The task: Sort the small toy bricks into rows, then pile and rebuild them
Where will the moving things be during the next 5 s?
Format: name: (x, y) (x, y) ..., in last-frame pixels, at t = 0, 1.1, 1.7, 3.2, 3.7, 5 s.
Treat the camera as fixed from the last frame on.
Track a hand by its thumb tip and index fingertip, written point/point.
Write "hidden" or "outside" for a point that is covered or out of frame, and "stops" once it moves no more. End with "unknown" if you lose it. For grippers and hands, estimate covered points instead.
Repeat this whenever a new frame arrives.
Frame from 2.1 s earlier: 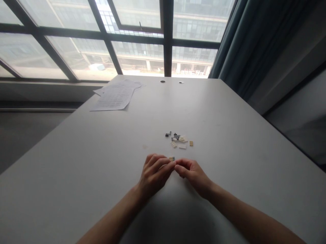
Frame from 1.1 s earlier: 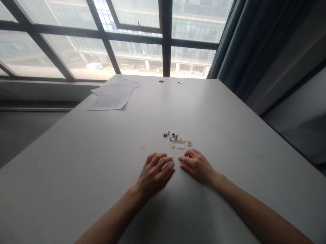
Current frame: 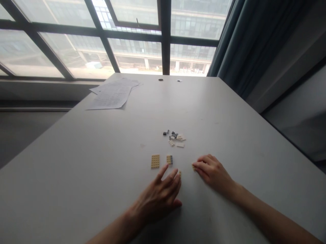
narrow tan plate: (180, 174) (168, 172) stops
tan six-stud plate: (194, 166) (170, 171) (180, 160) (171, 172) stops
white studded plate: (172, 144) (172, 144) (172, 144) (172, 144) (172, 144) (156, 141)
left hand: (182, 200)/(182, 182) (170, 195)/(170, 176) (170, 194)/(170, 177) (162, 182)/(164, 175) (173, 145)/(168, 141) (156, 143)/(155, 140)
right hand: (196, 168)/(192, 166) (174, 174)/(170, 169) (182, 159)/(178, 162) (188, 156)/(185, 154) (189, 153)/(186, 152) (179, 144)/(176, 137)

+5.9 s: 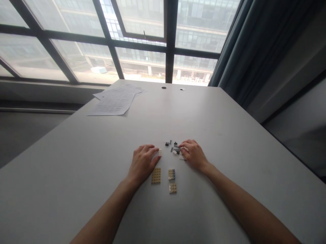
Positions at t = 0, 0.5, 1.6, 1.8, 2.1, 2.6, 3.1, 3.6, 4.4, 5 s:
gray studded plate: hidden hidden hidden (176, 148) (174, 151) (178, 165) (179, 167) (186, 174) stops
left hand: (159, 155)/(159, 151) (159, 156)/(159, 151) (159, 156)/(159, 151) (159, 156)/(159, 151) (164, 157)/(166, 151) (174, 168)/(175, 167) (177, 170)/(177, 169) (184, 185)/(186, 186) (188, 199)/(187, 185) (186, 192)/(185, 176)
right hand: (182, 149)/(179, 148) (177, 151)/(175, 150) (177, 150)/(178, 149) (177, 150)/(177, 150) (173, 153)/(173, 153) (181, 168)/(180, 165) (183, 168)/(182, 167) (189, 173)/(187, 171) (191, 171)/(184, 171) (187, 180)/(190, 178)

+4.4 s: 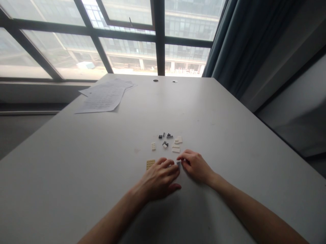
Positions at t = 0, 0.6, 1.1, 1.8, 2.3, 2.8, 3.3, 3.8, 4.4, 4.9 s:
gray studded plate: (179, 165) (180, 167) (181, 166) (185, 163) stops
small white plate: (176, 146) (176, 146) (176, 146) (176, 146) (176, 145) (174, 143) (180, 165) (181, 165) stops
left hand: (181, 187)/(180, 174) (180, 180)/(178, 166) (180, 181)/(178, 164) (172, 147)/(174, 148) (173, 145)/(173, 147) (173, 146)/(175, 147) (177, 166)/(178, 166) (182, 170)/(179, 166) (182, 167)/(182, 161) (154, 147)/(153, 140)
right hand: (184, 161)/(177, 162) (181, 170)/(183, 168) (184, 169)/(182, 165) (188, 167)/(182, 161) (187, 167)/(184, 160) (187, 165)/(185, 159) (186, 167)/(184, 160) (187, 168)/(184, 161) (187, 167)/(184, 159) (187, 164)/(185, 156)

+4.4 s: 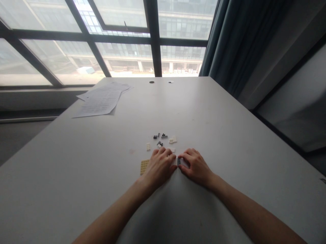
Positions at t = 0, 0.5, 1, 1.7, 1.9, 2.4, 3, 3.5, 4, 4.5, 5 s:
white studded plate: (148, 146) (148, 146) (155, 149) (171, 151) (173, 162) stops
long white tile: (173, 150) (173, 150) (173, 150) (173, 150) (173, 150) (173, 150) (173, 150) (171, 149) (160, 158) (151, 159) (150, 160)
left hand: (176, 166)/(176, 160) (149, 147)/(147, 140) (155, 150)/(155, 146) (170, 155)/(171, 150) (171, 165)/(173, 161) (173, 165)/(173, 162) (156, 153)/(155, 146) (138, 151)/(139, 148) (157, 166)/(158, 157) (152, 165)/(150, 155) (151, 166)/(150, 155)
right hand: (181, 165)/(178, 159) (181, 163)/(178, 155) (181, 163)/(178, 156) (181, 164)/(178, 156) (181, 165)/(178, 157) (181, 165)/(178, 158) (181, 161)/(179, 154) (173, 150)/(168, 147) (157, 162)/(159, 164) (175, 142)/(172, 135) (183, 133)/(174, 135)

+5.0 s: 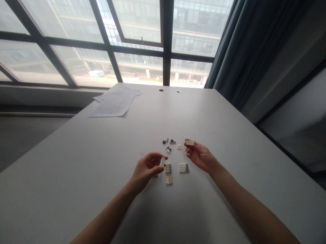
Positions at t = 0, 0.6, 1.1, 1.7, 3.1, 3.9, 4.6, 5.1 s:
long white tile: (162, 162) (158, 197) stops
long white tile: (190, 142) (166, 196) stops
tiny white brick: (168, 151) (168, 151) (168, 151) (168, 151) (164, 161) (155, 182) stops
curved white brick: (179, 148) (179, 148) (179, 148) (179, 148) (179, 148) (179, 148) (181, 148) (173, 209)
left hand: (165, 167)/(162, 157) (160, 204)/(160, 194) (158, 200)/(158, 200) (157, 202)/(159, 196) (163, 161)/(163, 161) (156, 184)/(159, 180) (149, 153)/(151, 152) (151, 156)/(154, 155)
right hand: (193, 140)/(184, 141) (167, 202)/(169, 201) (168, 200)/(165, 201) (169, 199)/(165, 195) (185, 152)/(183, 149) (184, 152)/(182, 148) (183, 149)/(181, 148) (175, 212)/(175, 207)

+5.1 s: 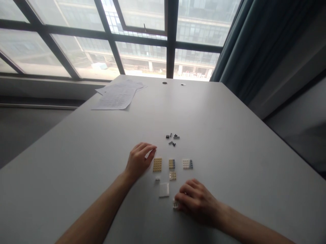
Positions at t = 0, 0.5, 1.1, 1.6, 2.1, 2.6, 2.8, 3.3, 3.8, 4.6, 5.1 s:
curved white brick: (176, 204) (178, 196) (174, 201) stops
small gray brick: (171, 143) (171, 143) (171, 143) (171, 143) (166, 144) (166, 144) (167, 144) (187, 175) stops
small gray brick: (171, 135) (171, 135) (171, 135) (171, 135) (171, 135) (171, 136) (181, 144) (190, 177) (191, 177) (189, 176) (189, 176)
left hand: (154, 151)/(157, 150) (155, 152)/(158, 151) (156, 152)/(158, 152) (169, 146)/(169, 143) (164, 143)/(168, 143) (167, 145)/(166, 144) (167, 148)/(167, 145) (187, 180)/(188, 176) (187, 181)/(187, 177) (188, 181)/(185, 176) (186, 179)/(184, 172)
right hand: (178, 208)/(178, 203) (181, 195)/(181, 197) (180, 205)/(177, 201) (180, 149)/(178, 145) (175, 139)/(175, 136) (172, 136)/(171, 134) (183, 146)/(181, 143) (192, 180)/(188, 175) (194, 181)/(190, 175) (191, 180)/(186, 173) (191, 180)/(187, 172)

